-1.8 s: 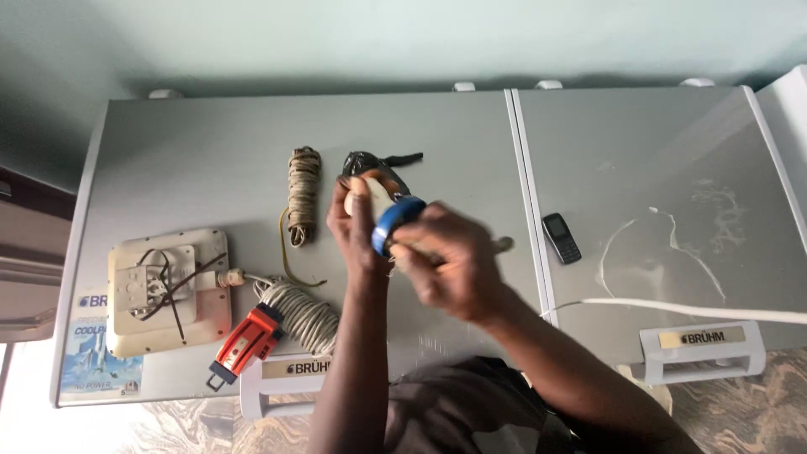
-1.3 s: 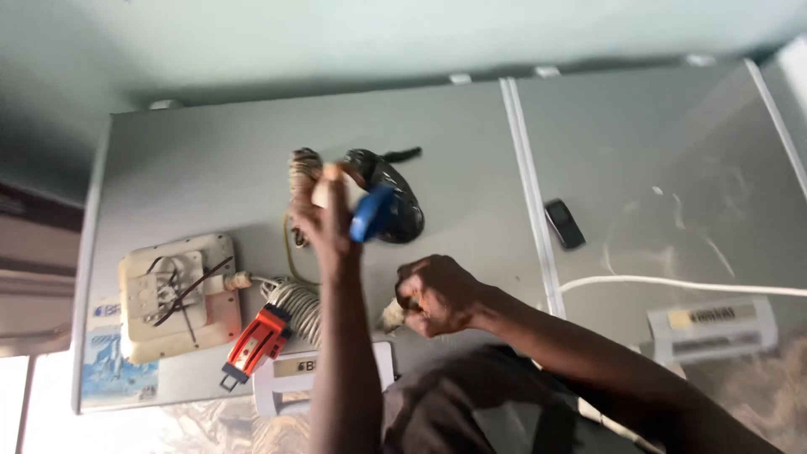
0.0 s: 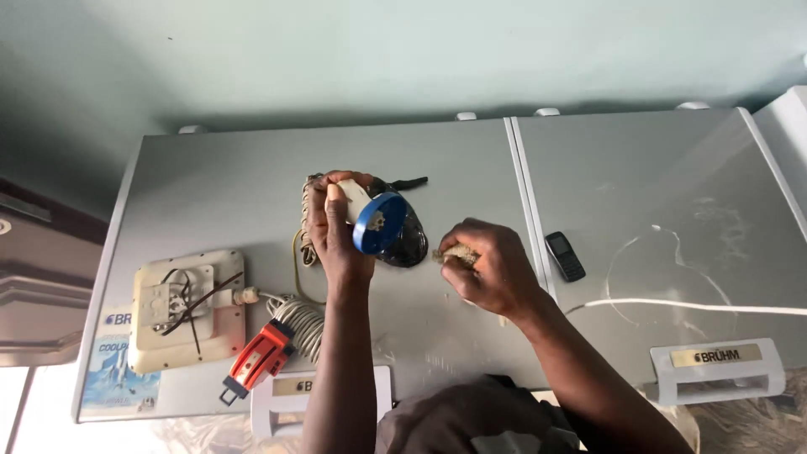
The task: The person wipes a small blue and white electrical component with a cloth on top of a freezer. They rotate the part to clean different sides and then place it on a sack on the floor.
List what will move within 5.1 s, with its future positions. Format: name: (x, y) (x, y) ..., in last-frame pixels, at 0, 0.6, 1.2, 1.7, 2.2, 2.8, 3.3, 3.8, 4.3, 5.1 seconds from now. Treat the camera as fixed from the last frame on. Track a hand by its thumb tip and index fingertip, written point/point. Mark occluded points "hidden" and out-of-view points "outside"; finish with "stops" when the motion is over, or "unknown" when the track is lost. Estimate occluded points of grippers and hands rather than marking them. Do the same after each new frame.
blue and white lamp holder: (369, 214) (384, 221) (396, 225) (394, 229) (425, 239) (392, 216) (385, 226) (376, 220) stops
dirty beige cloth: (458, 256) (416, 281) (422, 297) (429, 219) (443, 284) (421, 254) (414, 248) (409, 238) (414, 264) (404, 250)
left hand: (332, 188)/(347, 181) (350, 196)/(362, 183) (374, 198)/(378, 187) (413, 206)/(400, 206) (461, 248)/(415, 196) (384, 210)/(395, 200) (388, 208)/(382, 200) (383, 211)/(377, 204) (380, 213)/(380, 199) (362, 225)/(378, 194)
right hand: (443, 271)/(442, 261) (400, 272)/(390, 254) (415, 308)/(414, 301) (433, 233)/(431, 210) (449, 215)/(433, 210) (442, 245)/(439, 230) (423, 238)/(412, 218) (408, 245)/(402, 222) (406, 229)/(394, 222) (396, 215)/(388, 199)

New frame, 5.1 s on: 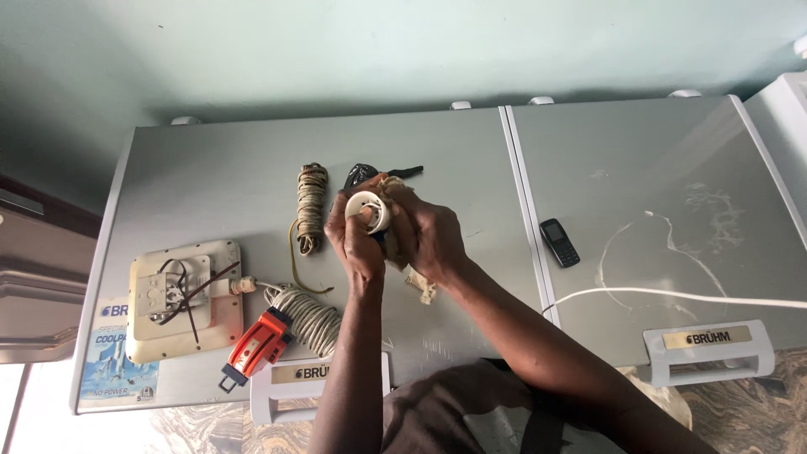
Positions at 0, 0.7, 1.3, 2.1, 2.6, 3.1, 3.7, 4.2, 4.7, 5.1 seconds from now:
blue and white lamp holder: (368, 214) (380, 225) (392, 205) (393, 215) (422, 238) (410, 207) (431, 233) (411, 219) (442, 240) (412, 233)
dirty beige cloth: (401, 240) (430, 213) (415, 268) (432, 280) (441, 286) (442, 272) (443, 255) (422, 219) (461, 282) (442, 228)
left hand: (358, 216)/(374, 184) (326, 199)/(366, 199) (388, 206)/(392, 199) (377, 211)/(385, 203) (405, 226)/(417, 214) (393, 211)/(417, 211) (416, 219)/(427, 217) (379, 199)/(415, 198) (418, 218)/(430, 226) (365, 204)/(405, 206)
right hand: (392, 205)/(385, 188) (444, 166)/(442, 194) (414, 189)/(399, 180) (422, 204)/(414, 186) (432, 180)/(417, 185) (423, 212)/(423, 185) (442, 160)/(436, 192) (422, 209)/(427, 189) (442, 185)/(434, 184) (433, 242)/(441, 205)

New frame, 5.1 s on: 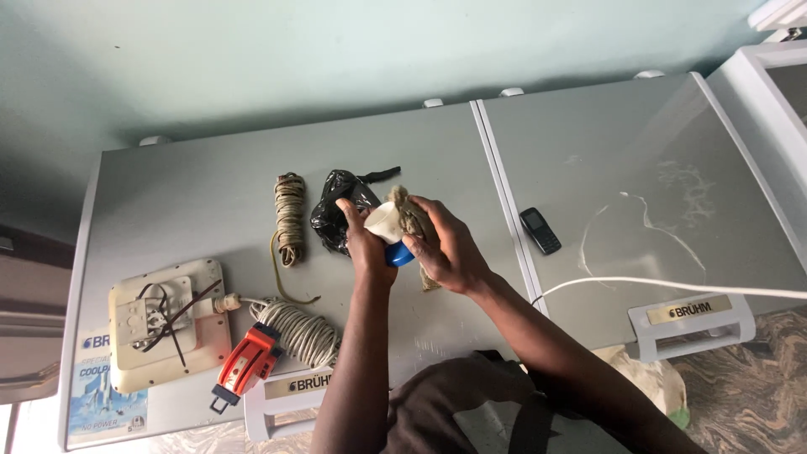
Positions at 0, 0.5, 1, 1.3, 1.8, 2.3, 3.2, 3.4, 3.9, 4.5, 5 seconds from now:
blue and white lamp holder: (390, 231) (374, 217) (379, 216) (387, 225) (404, 227) (391, 206) (393, 212) (403, 222) (403, 212) (419, 223) (425, 217)
dirty beige cloth: (415, 222) (384, 214) (398, 218) (417, 243) (424, 201) (410, 219) (422, 209) (430, 231) (426, 222) (443, 266) (451, 205)
left hand: (339, 206)/(380, 204) (343, 206)/(378, 208) (367, 214)/(386, 206) (365, 219)/(373, 197) (380, 214)/(398, 206) (369, 205)/(401, 202) (379, 210)/(397, 192) (382, 209)/(401, 197) (364, 199)/(423, 195) (410, 212)/(431, 203) (430, 219)/(448, 210)
right hand: (406, 237)/(412, 199) (396, 250)/(399, 209) (388, 220)/(395, 211) (400, 187)/(403, 197) (407, 201)/(411, 198) (401, 237)/(403, 217) (409, 218)/(413, 199) (421, 188)/(416, 195) (421, 232)/(429, 205) (442, 182)/(438, 186) (441, 214)/(445, 190)

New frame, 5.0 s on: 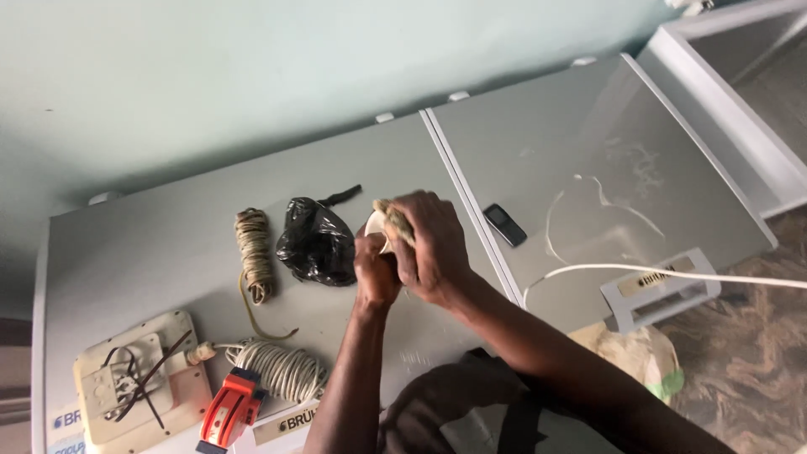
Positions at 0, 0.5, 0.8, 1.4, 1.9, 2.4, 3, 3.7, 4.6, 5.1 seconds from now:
blue and white lamp holder: (380, 235) (379, 233) (378, 232) (388, 238) (404, 224) (402, 206) (380, 229) (382, 214) (379, 185) (370, 189)
dirty beige cloth: (396, 222) (392, 233) (394, 235) (408, 235) (422, 265) (432, 219) (462, 196) (417, 225) (413, 192) (409, 198)
left hand: (384, 236)/(402, 223) (356, 217)/(377, 215) (371, 231)/(397, 222) (367, 220)/(400, 211) (363, 184)/(418, 190) (414, 197)/(425, 201) (360, 194)/(391, 212) (384, 193)/(411, 195) (377, 167)/(404, 190) (392, 223)/(380, 184)
right hand: (387, 232)/(387, 208) (391, 222)/(389, 200) (386, 229)/(382, 203) (394, 243)/(399, 201) (402, 249)/(426, 200) (407, 232)/(433, 188) (479, 161)/(457, 159) (396, 236)/(416, 195) (406, 188)/(414, 170) (392, 201)/(415, 167)

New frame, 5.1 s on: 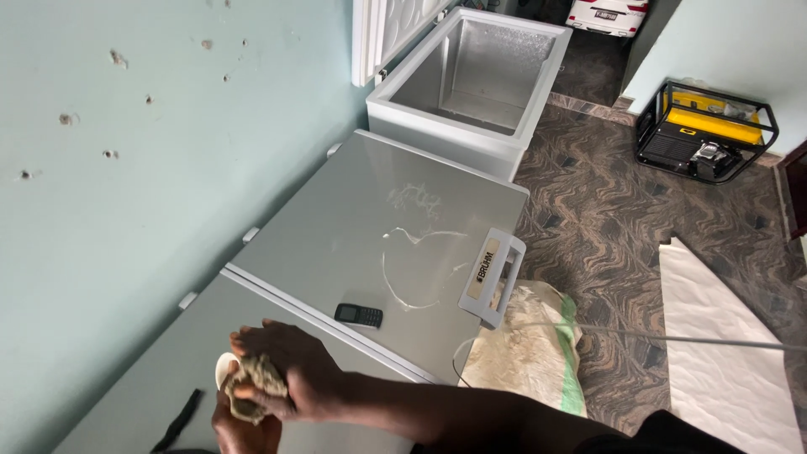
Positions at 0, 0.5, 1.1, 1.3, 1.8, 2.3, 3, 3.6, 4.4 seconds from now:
blue and white lamp holder: (231, 375) (249, 371) (268, 363) (316, 363) (261, 382) (294, 385) (267, 392) (258, 401) (260, 452)
dirty beige cloth: (256, 381) (274, 343) (267, 397) (261, 341) (265, 436) (286, 337) (284, 404) (264, 422) outside
left hand: (276, 386)/(240, 357) (179, 407)/(247, 344) (255, 379)/(282, 350) (278, 371)/(299, 344) (220, 406)/(276, 345) (246, 395)/(281, 359) (255, 399)/(266, 386) (244, 410)/(252, 390) outside/(237, 422)
right hand: (239, 401)/(241, 348) (261, 315)/(248, 331) (256, 394)/(240, 351) (247, 371)/(253, 352) (259, 445)/(237, 382) (289, 322)/(304, 340) (275, 411)/(272, 395) (255, 436)/(255, 409) outside

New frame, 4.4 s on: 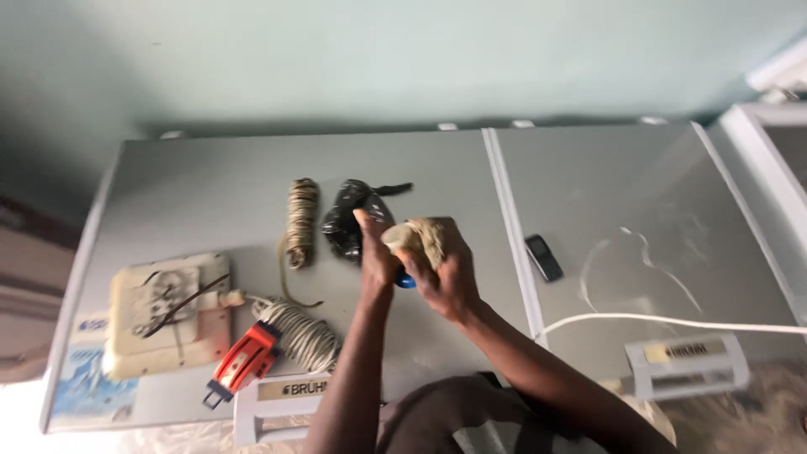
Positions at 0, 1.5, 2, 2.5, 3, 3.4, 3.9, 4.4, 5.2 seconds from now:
blue and white lamp holder: (400, 252) (315, 267) (270, 316) (279, 322) (280, 273) (289, 253) (327, 254) (316, 232) (324, 239)
dirty beige cloth: (420, 238) (321, 288) (285, 363) (278, 307) (284, 307) (307, 290) (334, 214) (334, 221) (343, 224)
left hand: (355, 217)/(405, 223) (287, 271)/(320, 267) (249, 324)/(274, 305) (242, 333)/(271, 312) (237, 286)/(295, 254) (256, 242)/(294, 228) (306, 241)/(330, 233) (280, 226)/(320, 219) (275, 220)/(337, 209)
right hand: (406, 252)/(413, 229) (303, 314)/(299, 273) (277, 379)/(256, 335) (260, 321)/(261, 317) (283, 317)/(262, 277) (308, 299)/(297, 258) (327, 222)/(327, 225) (322, 225)/(321, 196) (327, 227)/(327, 207)

